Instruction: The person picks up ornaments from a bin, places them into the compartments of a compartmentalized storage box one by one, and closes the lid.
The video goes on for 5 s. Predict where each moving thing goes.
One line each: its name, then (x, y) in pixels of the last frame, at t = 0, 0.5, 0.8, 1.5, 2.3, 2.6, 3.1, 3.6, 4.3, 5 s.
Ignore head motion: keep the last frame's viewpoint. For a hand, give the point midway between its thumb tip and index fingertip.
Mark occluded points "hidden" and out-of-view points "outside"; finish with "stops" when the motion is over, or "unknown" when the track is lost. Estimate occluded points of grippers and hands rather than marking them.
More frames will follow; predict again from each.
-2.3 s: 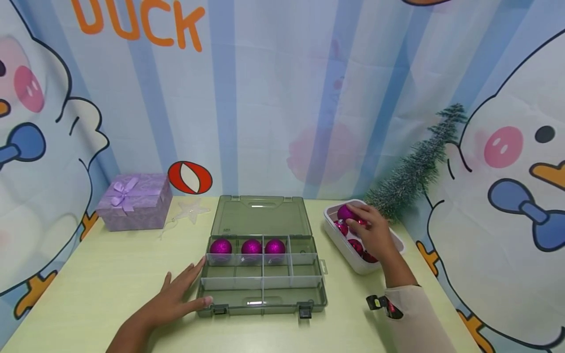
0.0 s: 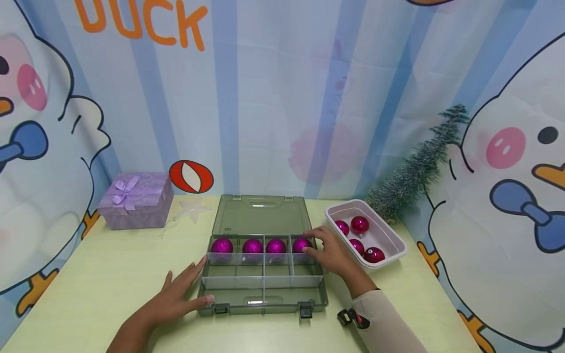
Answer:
shiny magenta ball ornament: (341, 228) (341, 228) (341, 228) (341, 228) (341, 228) (342, 226) (343, 226) (347, 217) (340, 213) (316, 219)
right hand: (301, 237) (302, 237) (309, 231) (337, 214) (337, 216) (334, 218) (335, 221) (344, 210) (338, 207) (315, 213)

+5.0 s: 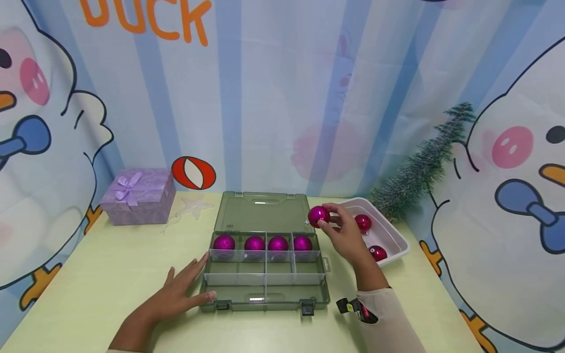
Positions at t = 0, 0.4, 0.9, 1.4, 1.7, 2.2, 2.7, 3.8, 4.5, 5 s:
shiny magenta ball ornament: (319, 217) (302, 221) (278, 230) (254, 239) (242, 244) (231, 249) (225, 257) (223, 264) stops
right hand: (317, 211) (302, 217) (280, 223) (257, 233) (246, 237) (235, 241) (228, 247) (226, 254) (229, 253) (255, 237)

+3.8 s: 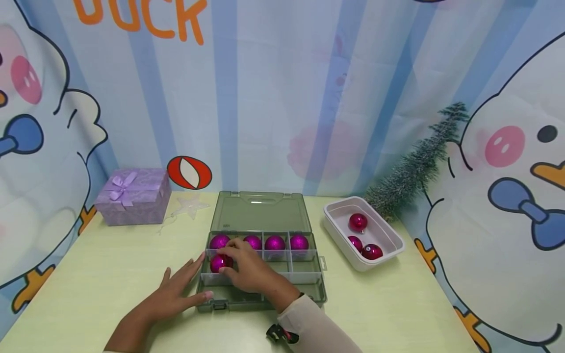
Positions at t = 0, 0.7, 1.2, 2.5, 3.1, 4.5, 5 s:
shiny magenta ball ornament: (354, 244) (354, 244) (354, 244) (354, 244) (354, 244) (353, 239) (356, 225)
right hand: (223, 254) (225, 253) (252, 236) (339, 219) (350, 225) (349, 232) (351, 220)

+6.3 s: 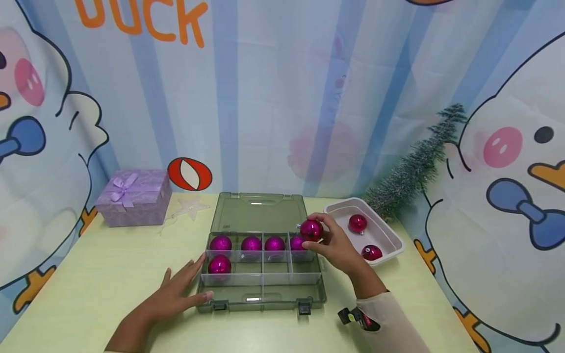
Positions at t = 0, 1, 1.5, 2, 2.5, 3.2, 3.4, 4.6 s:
shiny magenta ball ornament: (311, 230) (259, 247) (252, 253) (250, 259) (250, 262) stops
right hand: (303, 226) (261, 240) (254, 246) (254, 250) (253, 253) (254, 253) (257, 251) (334, 214)

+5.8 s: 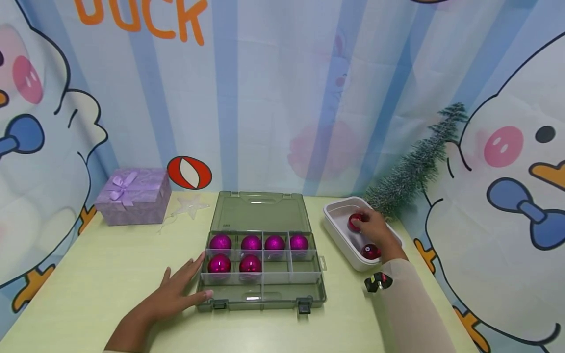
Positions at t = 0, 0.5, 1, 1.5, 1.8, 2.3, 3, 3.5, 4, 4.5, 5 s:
shiny crimson ball ornament: (357, 222) (355, 226) (354, 225) (355, 216) (354, 208) (333, 212) (302, 228) (287, 243) (281, 252) (280, 257) (279, 261)
right hand: (347, 213) (345, 220) (346, 219) (349, 209) (348, 201) (329, 205) (302, 223) (288, 238) (282, 246) (279, 252) (278, 254)

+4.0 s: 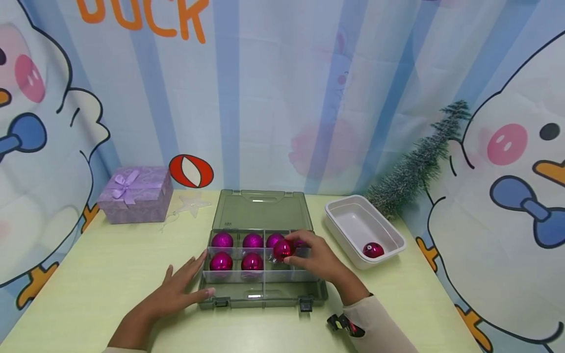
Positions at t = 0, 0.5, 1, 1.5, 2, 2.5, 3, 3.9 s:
shiny crimson ball ornament: (282, 250) (281, 256) (280, 259) stops
right hand: (284, 244) (281, 250) (279, 252) (280, 252) (298, 240) (334, 230) (355, 230) (360, 242)

